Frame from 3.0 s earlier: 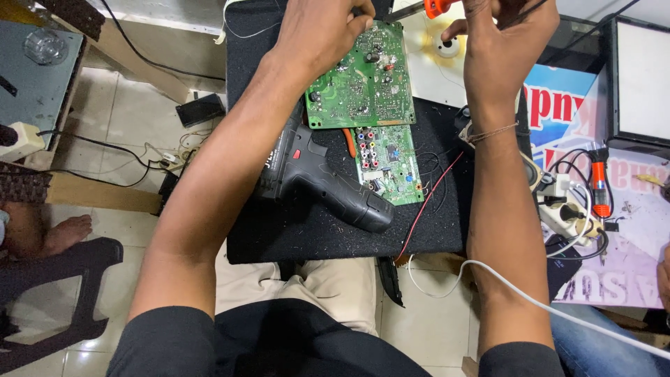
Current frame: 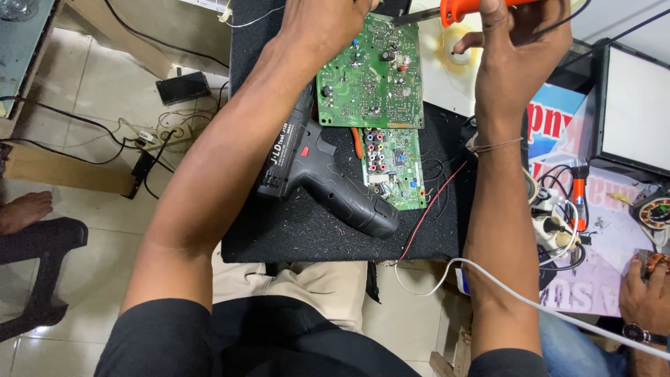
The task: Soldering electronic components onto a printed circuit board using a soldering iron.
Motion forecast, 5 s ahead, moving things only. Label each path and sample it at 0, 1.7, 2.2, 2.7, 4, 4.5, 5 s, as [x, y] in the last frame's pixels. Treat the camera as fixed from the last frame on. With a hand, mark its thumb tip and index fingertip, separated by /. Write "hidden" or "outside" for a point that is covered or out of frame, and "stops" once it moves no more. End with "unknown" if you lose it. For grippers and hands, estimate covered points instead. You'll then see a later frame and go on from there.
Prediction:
right hand: outside outside/[524, 12] outside/[521, 16] outside/[523, 14] outside/[500, 12] outside/[504, 12] outside

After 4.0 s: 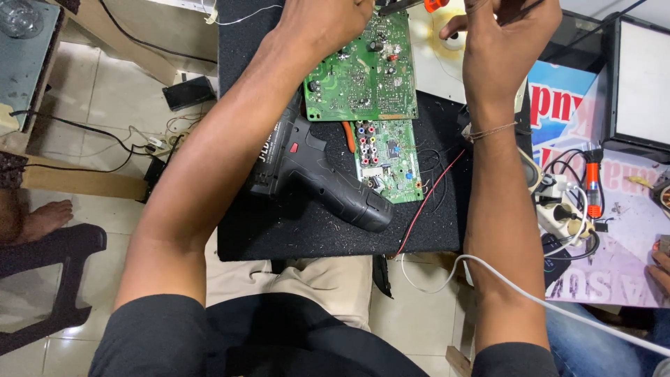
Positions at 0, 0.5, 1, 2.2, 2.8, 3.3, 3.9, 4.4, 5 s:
orange soldering iron: [438, 4] [440, 3] outside outside outside outside outside outside outside
right hand: outside outside outside outside outside outside outside/[492, 12] outside outside

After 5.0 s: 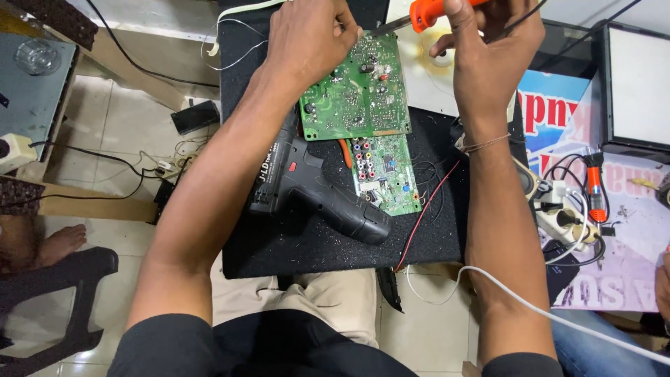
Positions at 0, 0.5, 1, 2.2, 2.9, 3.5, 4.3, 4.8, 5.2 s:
left hand: [355, 32]/[346, 36] [357, 31]/[354, 32] [359, 30]/[357, 31] [359, 29]/[361, 28] [359, 29]/[360, 30] [357, 31]/[356, 29] [359, 34]/[358, 32] stops

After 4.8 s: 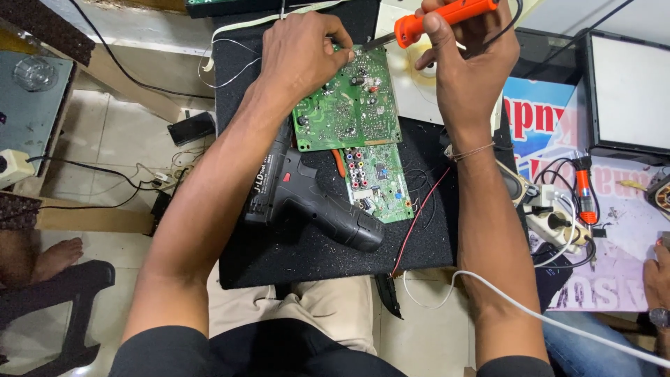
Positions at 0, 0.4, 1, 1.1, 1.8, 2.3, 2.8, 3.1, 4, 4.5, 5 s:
left hand: [351, 53]/[348, 47] [347, 48]/[347, 48] [348, 47]/[347, 48] [347, 47]/[347, 49] [350, 48]/[349, 47] [339, 40]/[346, 47] [352, 46]/[351, 43] [343, 44]/[347, 50] [343, 42]/[355, 37] [339, 35]/[351, 37] [334, 28]/[348, 24]
right hand: [431, 14]/[449, 3] [433, 14]/[453, 0] [431, 14]/[449, 2] [431, 14]/[450, 3] [432, 13]/outside [435, 11]/outside [439, 10]/outside [436, 12]/outside [440, 7]/outside [436, 10]/outside [433, 10]/outside

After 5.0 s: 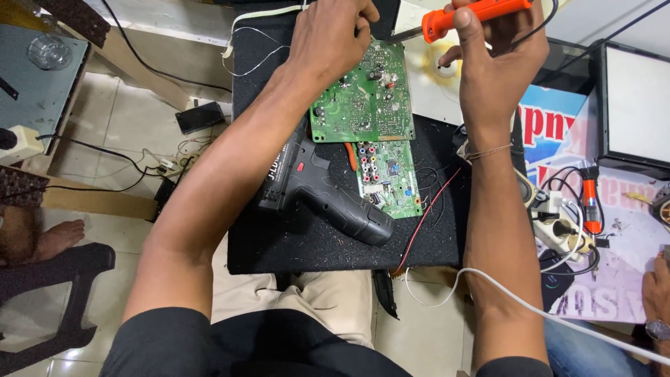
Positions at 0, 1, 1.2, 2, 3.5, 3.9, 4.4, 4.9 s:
left hand: [356, 22]/[370, 18] [366, 36]/[368, 35] [366, 38]/[365, 44] [369, 37]/[364, 36] [351, 41]/[350, 49] stops
right hand: [462, 7]/outside [464, 9]/outside [464, 7]/[486, 3] [465, 6]/outside [453, 13]/[473, 1] [450, 14]/[471, 2] stops

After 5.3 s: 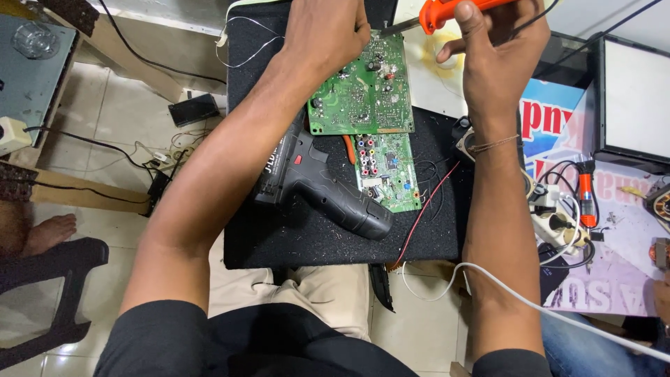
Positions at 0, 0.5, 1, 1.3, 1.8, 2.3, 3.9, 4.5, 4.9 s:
orange soldering iron: [445, 9] [446, 11] [442, 12] [443, 12] [456, 6] [448, 7] [460, 3] stops
metal tweezers: hidden hidden hidden hidden hidden hidden [340, 5] [327, 5] outside
left hand: [352, 27]/[347, 38] [349, 28]/[348, 35] [351, 27]/[354, 35] [358, 19]/[361, 27] [358, 3]/[346, 15] [357, 17]/[356, 24] [340, 1]/outside [333, 12]/[334, 2] outside/[322, 5]
right hand: outside [464, 0]/outside [457, 3]/outside [460, 0]/outside outside outside outside stops

